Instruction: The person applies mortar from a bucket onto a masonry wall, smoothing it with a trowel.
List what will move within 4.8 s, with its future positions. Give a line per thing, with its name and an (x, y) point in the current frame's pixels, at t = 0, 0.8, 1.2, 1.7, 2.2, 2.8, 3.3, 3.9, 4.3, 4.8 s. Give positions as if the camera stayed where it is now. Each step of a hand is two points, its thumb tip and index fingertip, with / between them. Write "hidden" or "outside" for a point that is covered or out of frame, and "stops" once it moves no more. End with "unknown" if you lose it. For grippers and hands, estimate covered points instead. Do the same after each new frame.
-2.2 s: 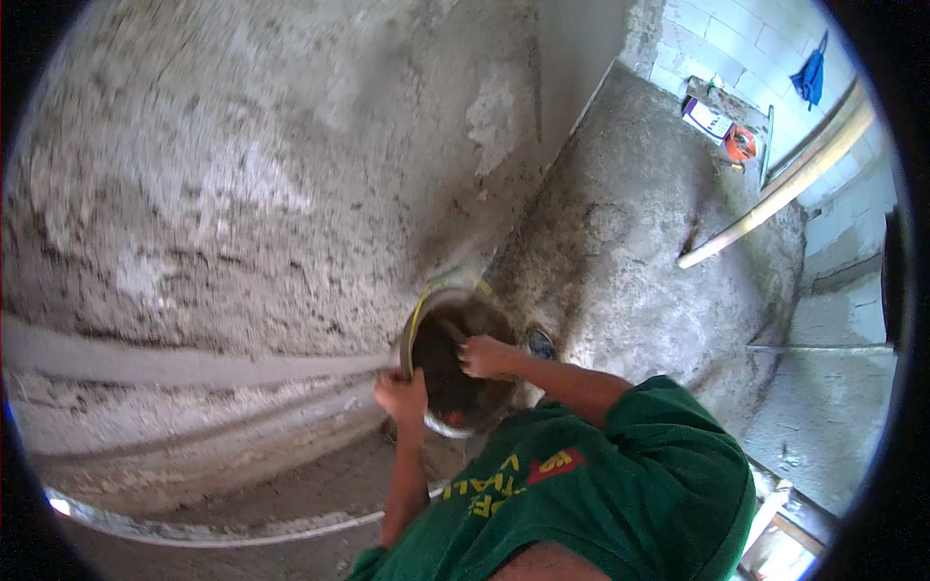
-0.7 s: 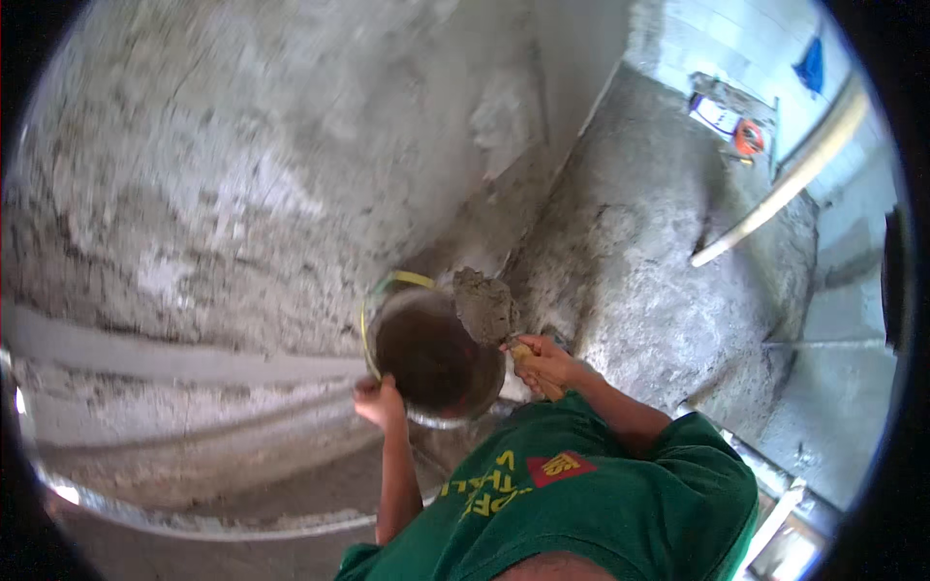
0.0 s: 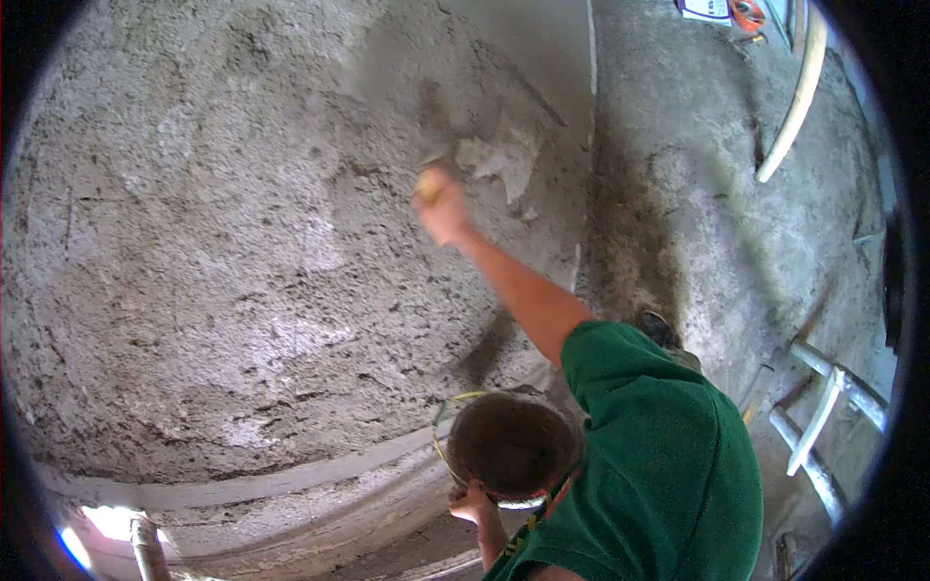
orange mortar bucket with yellow handle: (510, 449) (498, 415) (465, 435) (483, 449) (478, 386) (525, 429) (505, 476) (574, 434) (572, 462) (572, 435)
trowel with wooden handle: (432, 163) (520, 436) (510, 367) (549, 421) (502, 415) (578, 149) (383, 73) (630, 403) (604, 405) (611, 394)
left hand: (473, 485)/(466, 492) (458, 426)/(449, 432) (428, 444)/(419, 456) (453, 456)/(440, 464) (441, 420)/(431, 431) (489, 456)/(488, 463) (479, 509)/(472, 513) (547, 458)/(534, 463) (537, 479)/(526, 485) (529, 468)/(521, 479)
right hand: (412, 209)/(420, 201) (532, 452)/(534, 444) (539, 399)/(537, 384) (558, 439)/(548, 429) (529, 437)/(513, 431) (561, 165)/(562, 156) (360, 88)/(366, 89) (642, 420)/(650, 415) (636, 405)/(603, 401) (645, 395)/(613, 381)

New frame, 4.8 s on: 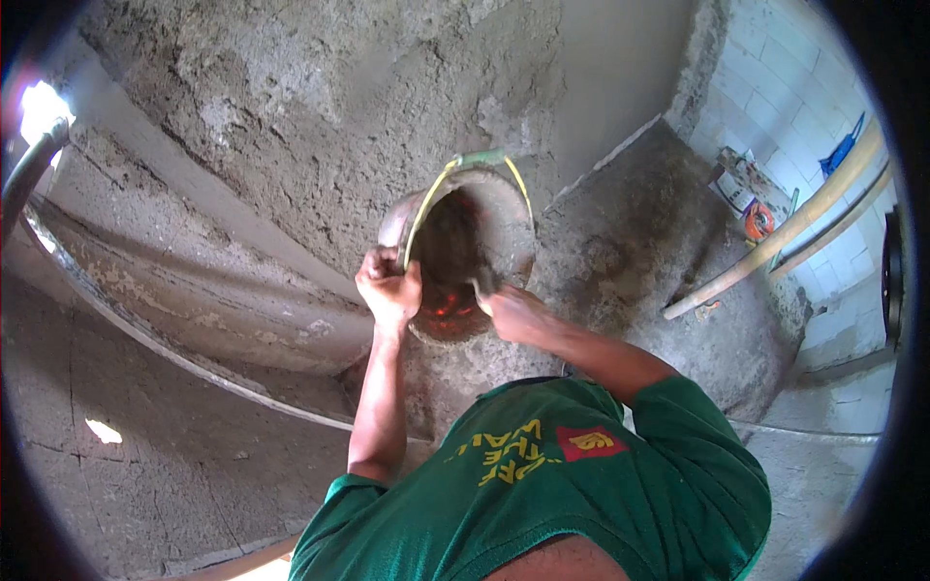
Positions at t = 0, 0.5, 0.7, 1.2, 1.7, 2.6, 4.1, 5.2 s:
orange mortar bucket with yellow handle: (456, 251) (476, 253) (477, 258) (442, 283) (372, 300) (367, 374) (362, 278) (377, 270)
trowel with wooden handle: (481, 286) (511, 260) (505, 272) (455, 341) (400, 337) (482, 101) (402, 277) (414, 274)
left hand: (410, 257)/(399, 259) (440, 266)/(428, 265) (440, 271)/(427, 276) (411, 309)/(404, 311) (336, 324)/(321, 329) (329, 389)/(313, 394) (307, 282)/(297, 285) (314, 275)/(299, 273)
right hand: (504, 304)/(488, 280) (508, 295)/(514, 288) (511, 296)/(518, 291) (460, 362)/(447, 345) (424, 361)/(405, 349) (465, 97)/(468, 97) (429, 328)/(408, 300) (435, 304)/(422, 289)

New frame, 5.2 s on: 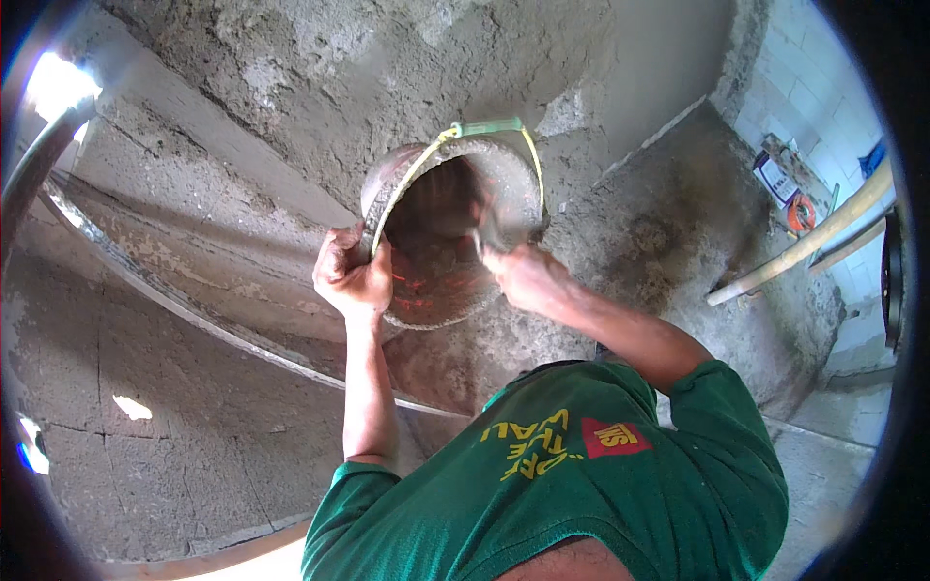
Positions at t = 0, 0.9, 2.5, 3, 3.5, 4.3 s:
orange mortar bucket with yellow handle: (449, 229) (467, 212) (417, 323) (408, 352) (476, 459) outside
trowel with wooden handle: (481, 238) (467, 280) (629, 164) (569, 45) (612, 245) (510, 322)
left hand: (378, 233)/(362, 231) (389, 258)/(363, 257) (380, 322)/(367, 323) (381, 387)/(375, 389) (477, 493)/(474, 506) outside
right hand: (502, 272)/(489, 255) (470, 300)/(456, 293) (617, 168)/(616, 161) (561, 44)/(560, 46) (610, 247)/(605, 237) (515, 330)/(529, 318)

